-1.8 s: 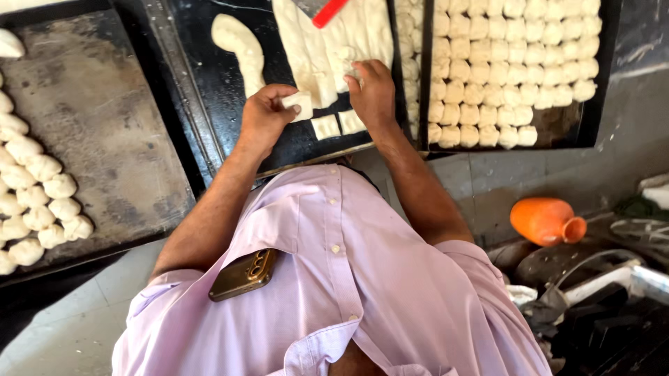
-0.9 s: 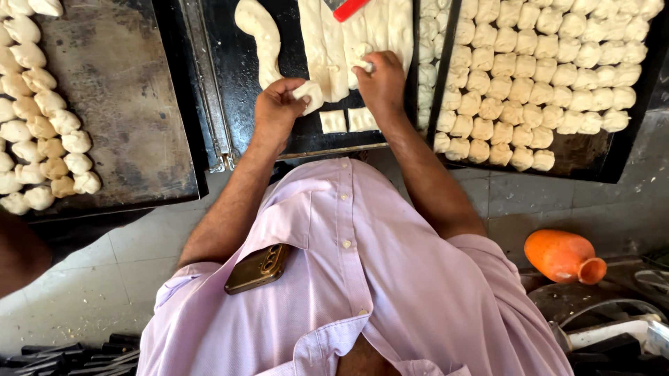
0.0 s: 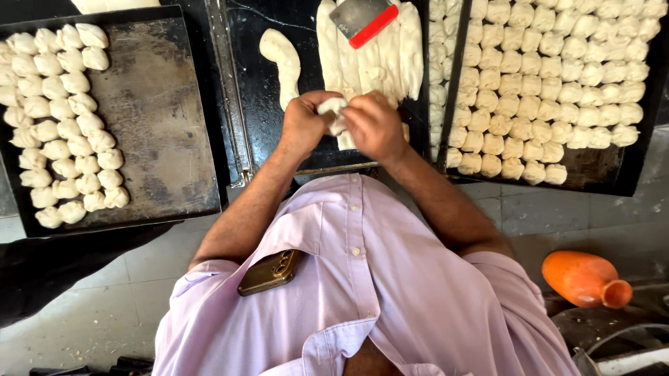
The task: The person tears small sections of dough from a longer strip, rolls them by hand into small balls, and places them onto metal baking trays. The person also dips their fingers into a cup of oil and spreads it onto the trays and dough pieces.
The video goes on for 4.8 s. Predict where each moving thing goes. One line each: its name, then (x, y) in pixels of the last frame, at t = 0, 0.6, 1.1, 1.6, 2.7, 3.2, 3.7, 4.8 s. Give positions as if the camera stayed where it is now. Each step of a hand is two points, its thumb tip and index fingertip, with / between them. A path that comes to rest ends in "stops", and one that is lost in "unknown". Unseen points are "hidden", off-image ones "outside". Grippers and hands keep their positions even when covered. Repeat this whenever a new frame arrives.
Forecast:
small dough piece: (333, 111) (351, 105) (336, 101) (346, 106) (575, 147) (571, 149) (565, 151) (565, 151)
small dough piece: (346, 141) (346, 141) (346, 141) (346, 141) (359, 138) (350, 122) (334, 120) (340, 119)
left hand: (336, 116)/(341, 98) (348, 116)/(349, 78) (341, 111)/(339, 113) (347, 116)/(343, 92) (355, 144)/(342, 132) (339, 126)/(335, 111) stops
right hand: (341, 120)/(343, 110) (356, 108)/(356, 100) (422, 114)/(407, 113) (353, 103)/(358, 97) (577, 147)/(592, 145) (588, 155)/(596, 152) (403, 96)/(403, 89) (389, 112)/(388, 108)

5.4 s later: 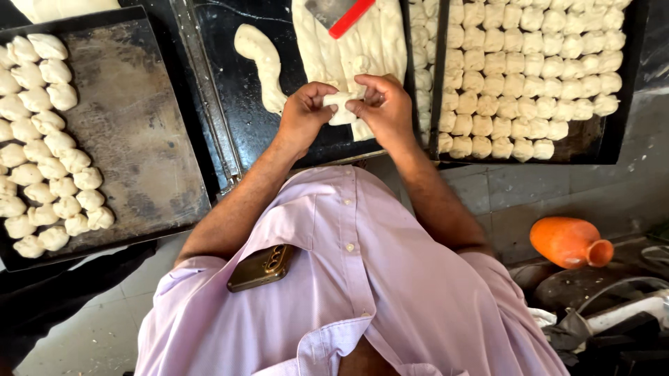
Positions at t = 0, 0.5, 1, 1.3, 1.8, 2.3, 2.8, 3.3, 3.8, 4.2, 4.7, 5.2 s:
small dough piece: (341, 107) (345, 105) (348, 100) (347, 110) (342, 102) (356, 100) (459, 114) (545, 143) (561, 141) stops
small dough piece: (362, 131) (362, 131) (362, 131) (362, 131) (362, 131) (362, 131) (362, 131) (362, 131) (362, 131) (366, 126) (352, 114) (351, 105)
left hand: (340, 107)/(339, 93) (336, 105)/(343, 90) (350, 108)/(348, 73) (339, 114)/(345, 100) (343, 119)/(342, 75) (348, 101)/(354, 88) (344, 106)/(349, 96) (338, 109)/(342, 100) (339, 105)/(341, 97) (335, 119)/(333, 109) (353, 121)/(354, 104) (349, 108)/(358, 95)
right hand: (349, 105)/(358, 84) (349, 120)/(347, 102) (356, 104)/(360, 91) (345, 123)/(351, 118) (357, 80)/(350, 89) (361, 118)/(359, 105) (456, 121)/(467, 106) (549, 142)/(558, 141) (532, 109)/(532, 100) (372, 128)/(372, 121) (359, 109)/(362, 106) (368, 109)/(370, 102)

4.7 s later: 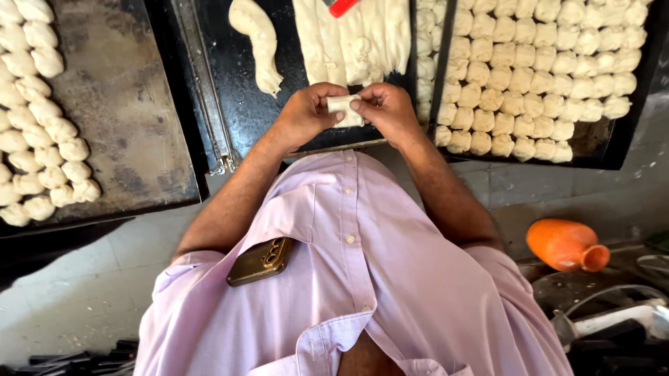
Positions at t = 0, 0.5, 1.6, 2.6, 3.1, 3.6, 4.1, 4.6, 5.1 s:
small dough piece: (344, 109) (343, 100) (338, 97) (378, 100) (659, 136) hidden hidden hidden hidden
small dough piece: (387, 111) (387, 111) (387, 111) (387, 111) (387, 111) (387, 111) (382, 111) (343, 91) (360, 96)
left hand: (344, 116)/(346, 98) (341, 102)/(350, 89) (336, 115)/(337, 80) (360, 110)/(366, 104) (327, 99)/(331, 92) (332, 94)/(333, 85) (349, 110)/(348, 97) (343, 96)/(342, 81) (357, 102)/(358, 79)
right hand: (351, 104)/(355, 100) (358, 105)/(360, 98) (373, 84)/(378, 76) (375, 112)/(387, 92) (651, 140)/(664, 145) unknown

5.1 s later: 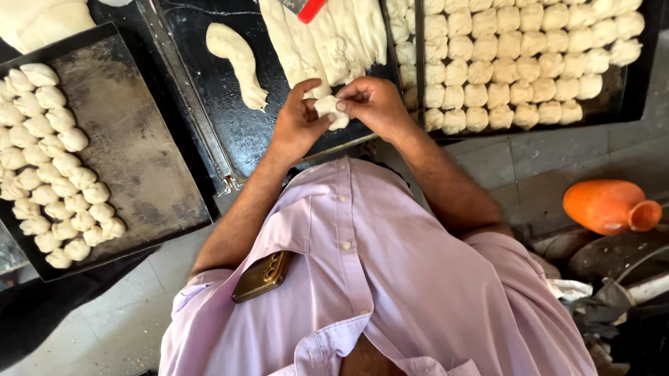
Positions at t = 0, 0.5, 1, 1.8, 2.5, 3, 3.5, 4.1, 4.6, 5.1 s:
small dough piece: (331, 111) (332, 108) (317, 119) (316, 104) (331, 106) (364, 107) outside hidden hidden hidden
long straight dough strip: (282, 42) (282, 42) (282, 42) (282, 42) (282, 42) (282, 42) (282, 42) (282, 42) (282, 42) (265, 46)
left hand: (331, 117)/(327, 95) (332, 114)/(335, 98) (319, 126)/(320, 116) (312, 118)/(308, 100) (331, 108)/(337, 94) (342, 107)/(347, 100) (325, 106)/(327, 96) (313, 100)/(313, 91) (258, 115)/(259, 108) (261, 100)/(260, 92)
right hand: (337, 106)/(338, 98) (338, 110)/(340, 96) (358, 87)/(357, 78) (362, 122)/(355, 94) (334, 122)/(336, 103) (373, 117)/(381, 92) outside (558, 24)/(566, 8) (280, 4)/outside (255, 24)/(247, 2)

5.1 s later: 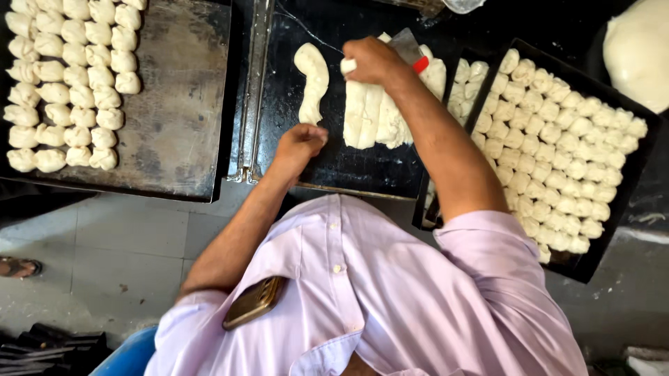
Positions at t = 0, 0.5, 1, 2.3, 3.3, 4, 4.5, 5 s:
steel dough scraper with red handle: (407, 52) (407, 52) (407, 52) hidden (432, 88) (424, 174) (449, 173) (450, 86)
long straight dough strip: (354, 102) (448, 168) (397, 181) (436, 173) (393, 165) hidden hidden hidden
small dough piece: hidden hidden hidden hidden hidden (352, 166) (354, 168) (328, 167)
left hand: (324, 141)/(325, 133) (398, 185)/(401, 171) (383, 195)/(373, 190) (364, 174)/(367, 166) (324, 155)/(319, 152) (344, 158)/(340, 152) (348, 160)/(344, 153) (326, 171)/(320, 162)
right hand: (347, 78)/(349, 58) (483, 171)/(502, 147) (443, 197)/(441, 184) (392, 199)/(378, 182) (418, 95)/(427, 83) (421, 164)/(429, 146) (443, 160)/(450, 146) (529, 87)/(531, 90)

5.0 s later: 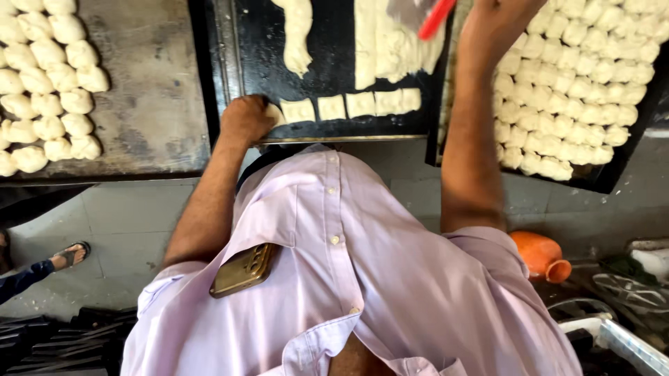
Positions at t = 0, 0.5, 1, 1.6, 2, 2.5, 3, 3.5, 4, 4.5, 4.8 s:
curved dough strip: (298, 25) (298, 25) (273, 19) (283, 25) (274, 19) stops
small dough piece: (272, 114) (274, 95) (267, 86) (305, 88) (317, 90) (316, 84) (331, 95) (335, 85) (346, 84) (364, 87) (385, 106)
left hand: (270, 119)/(262, 109) (274, 100)/(270, 81) (266, 90)/(254, 79) (298, 91)/(296, 75) (321, 92)/(315, 77) (325, 91)/(323, 74) (329, 99)/(332, 85) (332, 106)/(337, 68) (344, 86)/(349, 73) (349, 87)/(356, 71) (376, 110)/(391, 95)
right hand: outside (305, 68)/(299, 61) (312, 84)/(307, 83) (320, 96)/(314, 79) (323, 85)/(330, 73) (326, 84)/(324, 69) (332, 101)/(337, 96) (364, 72)/(375, 58) (349, 113)/(355, 89) (366, 115)/(379, 100) (384, 115)/(399, 91)

